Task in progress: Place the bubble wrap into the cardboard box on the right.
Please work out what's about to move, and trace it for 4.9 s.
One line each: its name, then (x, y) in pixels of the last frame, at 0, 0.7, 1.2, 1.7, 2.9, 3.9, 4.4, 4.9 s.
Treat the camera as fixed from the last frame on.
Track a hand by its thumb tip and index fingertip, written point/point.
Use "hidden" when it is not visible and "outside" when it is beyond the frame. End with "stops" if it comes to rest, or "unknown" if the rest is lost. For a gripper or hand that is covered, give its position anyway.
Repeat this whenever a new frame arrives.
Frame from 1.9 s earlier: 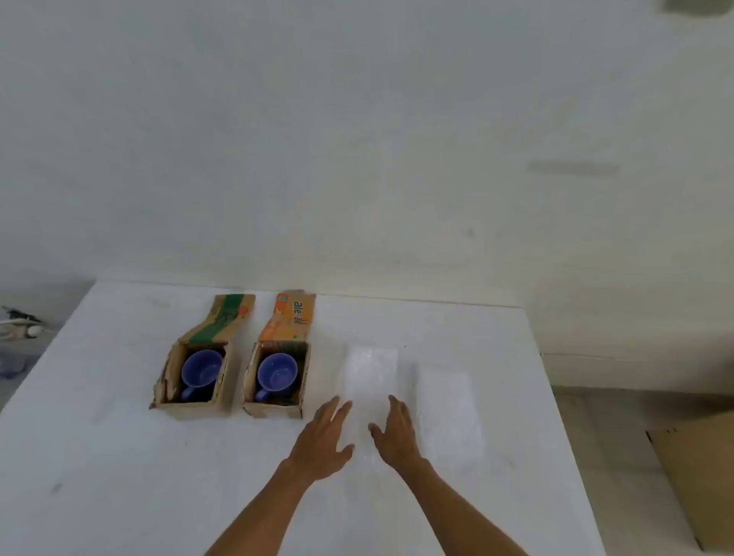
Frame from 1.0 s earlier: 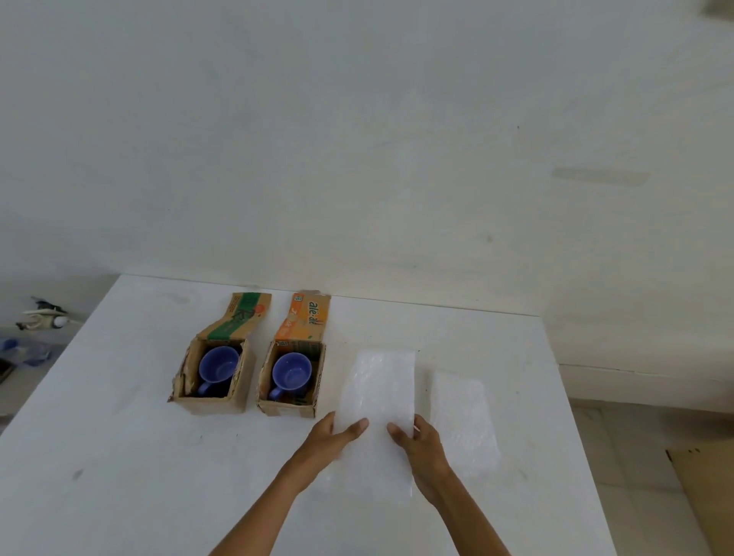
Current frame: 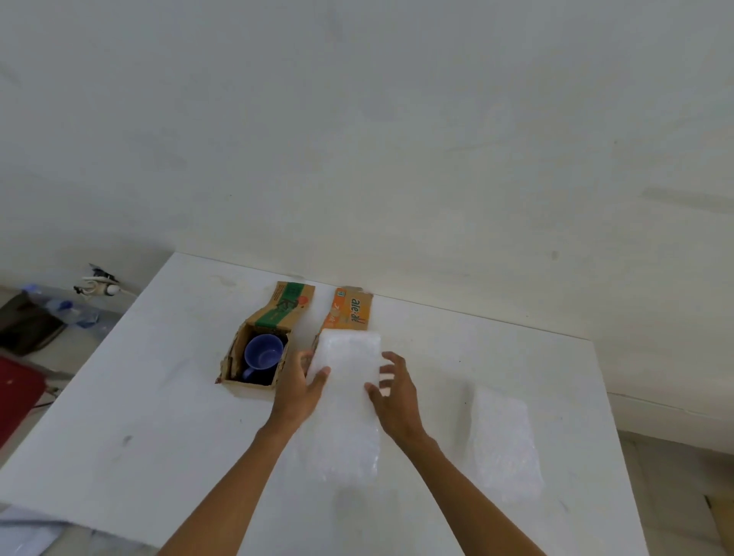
bubble wrap sheet: (345, 404) (334, 400) (336, 401) (333, 412) (340, 378) stops
left hand: (330, 365)/(317, 356) (319, 384)/(322, 360) (322, 381)/(323, 356) (330, 388)/(325, 355) (337, 391)/(327, 350) (308, 422)/(320, 398) (328, 421)/(336, 403) (308, 424)/(320, 396)
right hand: (366, 385)/(381, 358) (324, 367)/(341, 369) (327, 359)/(339, 357) (338, 361)/(335, 351) (357, 368)/(364, 368) (341, 436)/(340, 412) (332, 393)/(343, 360) (323, 407)/(350, 374)

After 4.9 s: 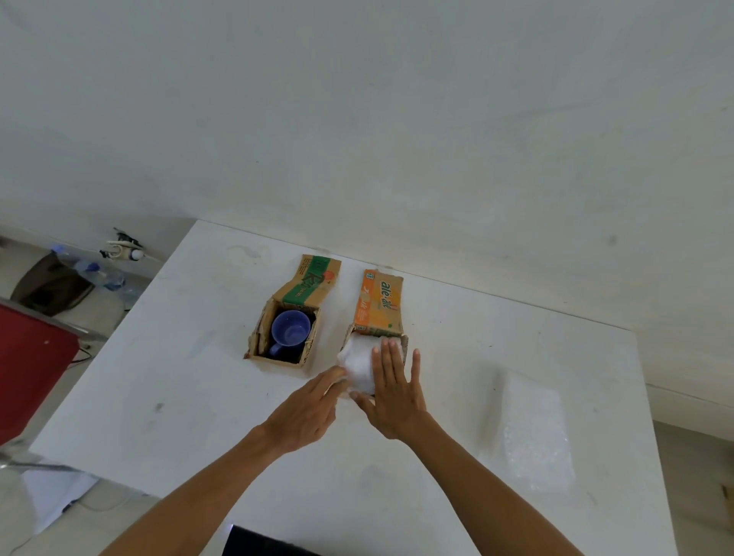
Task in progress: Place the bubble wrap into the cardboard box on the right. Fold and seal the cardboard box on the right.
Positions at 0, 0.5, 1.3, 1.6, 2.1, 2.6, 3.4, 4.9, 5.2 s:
cardboard box with orange printed flap: (374, 353) (374, 353) (374, 353) (374, 353) (373, 357) (387, 370) (386, 393) (395, 369) (396, 367)
bubble wrap sheet: (365, 361) (369, 360) (374, 361) (374, 361) (377, 365) (388, 379) hidden hidden hidden
left hand: (338, 406)/(350, 378) (369, 408)/(360, 364) (358, 379)/(358, 351) (362, 392)/(365, 355) (360, 401)/(366, 354) (367, 410)/(378, 368) (352, 444)/(365, 368) (384, 404)/(379, 347) (384, 397)/(380, 348)
right hand: (354, 389)/(379, 356) (366, 383)/(386, 353) (379, 380)/(387, 346) (379, 377)/(388, 342) (387, 330)/(417, 315) (414, 358)/(412, 329) (387, 420)/(409, 360) (411, 401)/(405, 386) (411, 401)/(408, 399)

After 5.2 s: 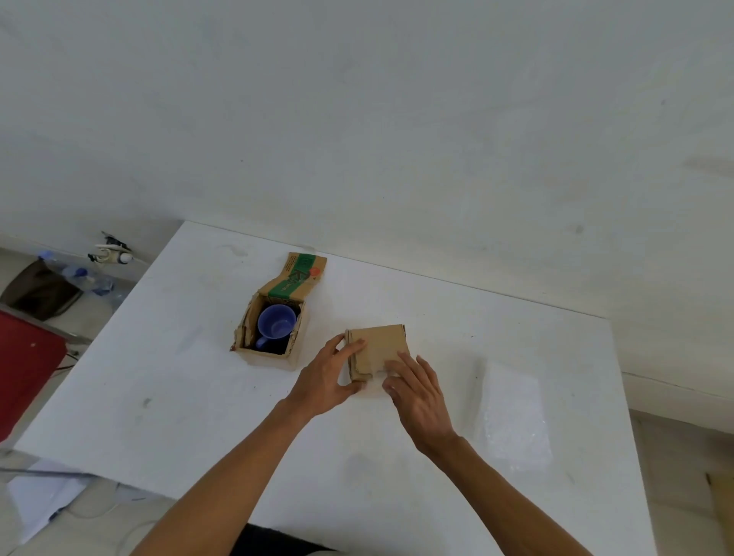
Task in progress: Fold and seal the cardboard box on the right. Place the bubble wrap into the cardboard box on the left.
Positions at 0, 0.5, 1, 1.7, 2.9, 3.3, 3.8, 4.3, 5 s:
cardboard box with orange printed flap: (376, 353) (376, 360) (378, 357) (391, 331) stops
cardboard box with green striped flap: (270, 328) (270, 328) (270, 328) (270, 328) (270, 328) (270, 328) (270, 328) (275, 296) (312, 324)
bubble wrap sheet: (515, 415) (515, 415) (515, 415) (515, 415) (512, 407) (417, 454) (342, 411) (291, 340) (318, 380)
left hand: (367, 383)/(362, 336) (375, 391)/(361, 341) (383, 351)/(371, 342) (387, 362)/(365, 327) (355, 406)/(351, 363) (395, 453)/(377, 412) (335, 400)/(327, 390) (254, 320)/(246, 315) (290, 392)/(288, 374)
right hand: (392, 386)/(390, 383) (384, 402)/(381, 391) (395, 339)/(394, 358) (384, 377)/(403, 333) (495, 429)/(528, 401) (412, 464)/(450, 435) (331, 416)/(359, 377) (304, 324)/(310, 327) (329, 357)/(342, 340)

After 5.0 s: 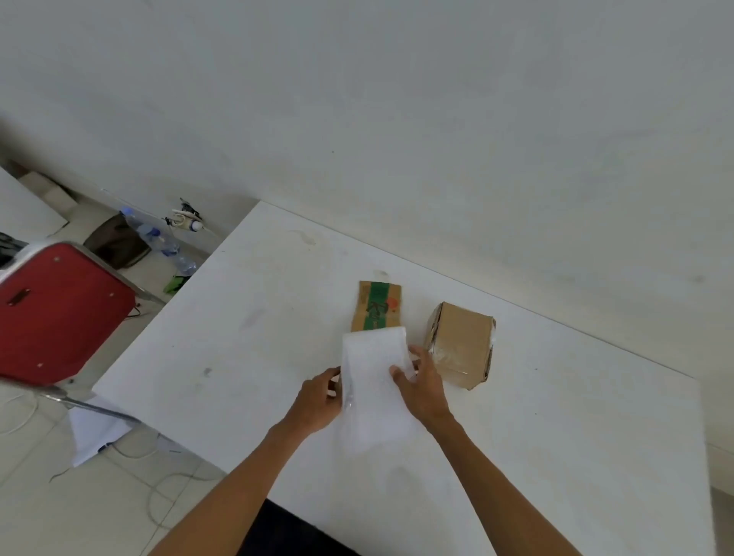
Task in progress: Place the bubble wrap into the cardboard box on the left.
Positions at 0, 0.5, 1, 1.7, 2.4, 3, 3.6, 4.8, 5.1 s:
cardboard box with green striped flap: (375, 327) (385, 364) stops
bubble wrap sheet: (376, 386) (385, 399) (375, 389) (373, 398) (379, 401) (376, 389) (380, 394) (379, 387) (380, 377)
left hand: (347, 393)/(345, 373) (381, 397)/(376, 362) (372, 405)/(366, 371) (375, 388)/(358, 371) (377, 417)/(365, 356) (375, 407)/(365, 350) (373, 415)/(364, 368) (371, 412)/(347, 355) (371, 404)/(349, 357)
right hand: (393, 366)/(407, 351) (396, 385)/(400, 360) (376, 391)/(384, 366) (373, 364)/(379, 355) (372, 405)/(388, 353) (358, 395)/(382, 348) (383, 409)/(410, 390) (392, 402)/(405, 398) (375, 436)/(379, 412)

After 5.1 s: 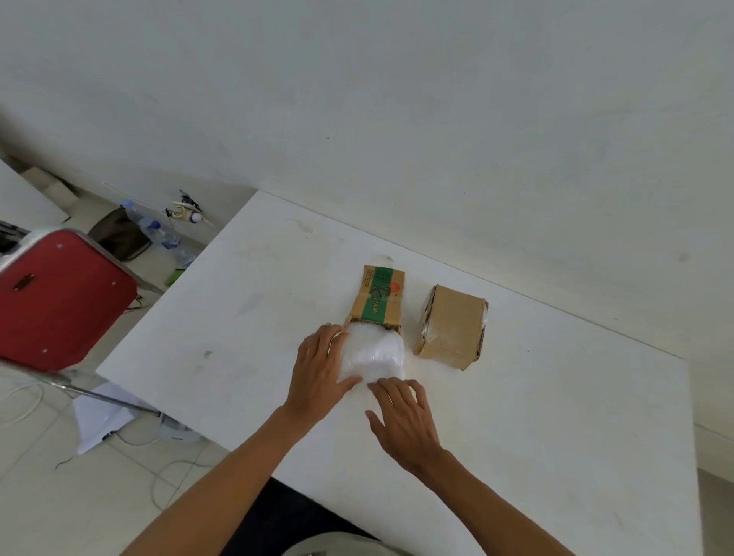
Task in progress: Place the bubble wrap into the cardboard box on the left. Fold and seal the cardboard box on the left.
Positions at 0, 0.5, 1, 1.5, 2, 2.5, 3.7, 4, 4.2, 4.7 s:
cardboard box with green striped flap: (374, 338) (374, 338) (374, 338) (374, 338) (374, 338) (374, 338) (374, 338) (367, 352) (365, 351) (370, 374)
bubble wrap sheet: (374, 353) (370, 348) (372, 348) (373, 351) (378, 340) (373, 345) (371, 361) (366, 366) (366, 366) hidden
left hand: (366, 381)/(345, 336) (347, 399)/(350, 371) (354, 408)/(359, 381) (340, 416)/(357, 385) (357, 382)/(359, 342) (359, 376)/(361, 347) (370, 383)/(359, 344) (352, 329)/(329, 308) (348, 311)/(324, 304) (357, 361)/(359, 349)
right hand: (369, 411)/(374, 388) (367, 412)/(379, 394) (378, 428)/(383, 392) (375, 418)/(370, 375) (361, 391)/(378, 353) (374, 374)/(375, 348) (376, 383)/(387, 348) (390, 349)/(400, 324) (392, 362)/(401, 331) (395, 344)/(388, 346)

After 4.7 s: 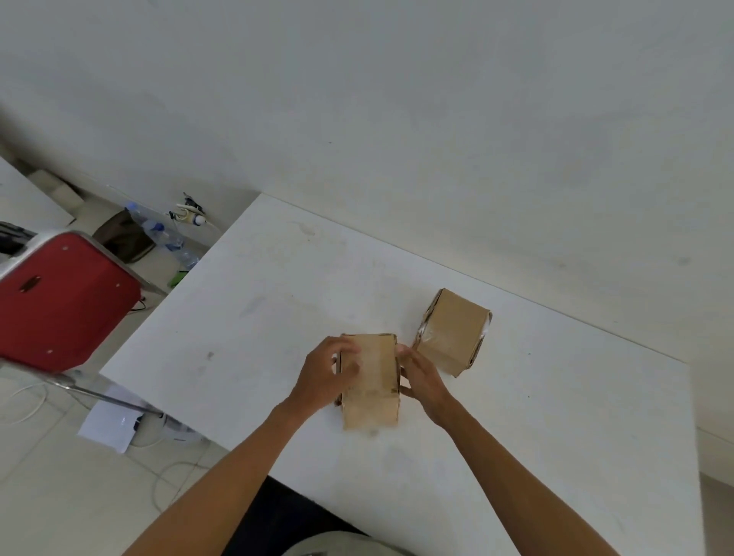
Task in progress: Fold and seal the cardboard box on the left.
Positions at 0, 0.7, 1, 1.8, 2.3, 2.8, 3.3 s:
cardboard box with green striped flap: (369, 376) (370, 382) (363, 348) (363, 328) (361, 321) (360, 320) (357, 328)
left hand: (357, 363)/(360, 352) (371, 387)/(344, 340) (362, 343)/(335, 321) (369, 324)/(335, 307) (368, 323)/(334, 302) (364, 338)/(339, 311) (350, 351)/(327, 339)
right hand: (395, 346)/(388, 348) (383, 365)/(403, 364) (380, 334)/(393, 345) (365, 366)/(365, 375) (377, 359)/(380, 361) (387, 317)/(385, 323) (371, 351)/(385, 342)

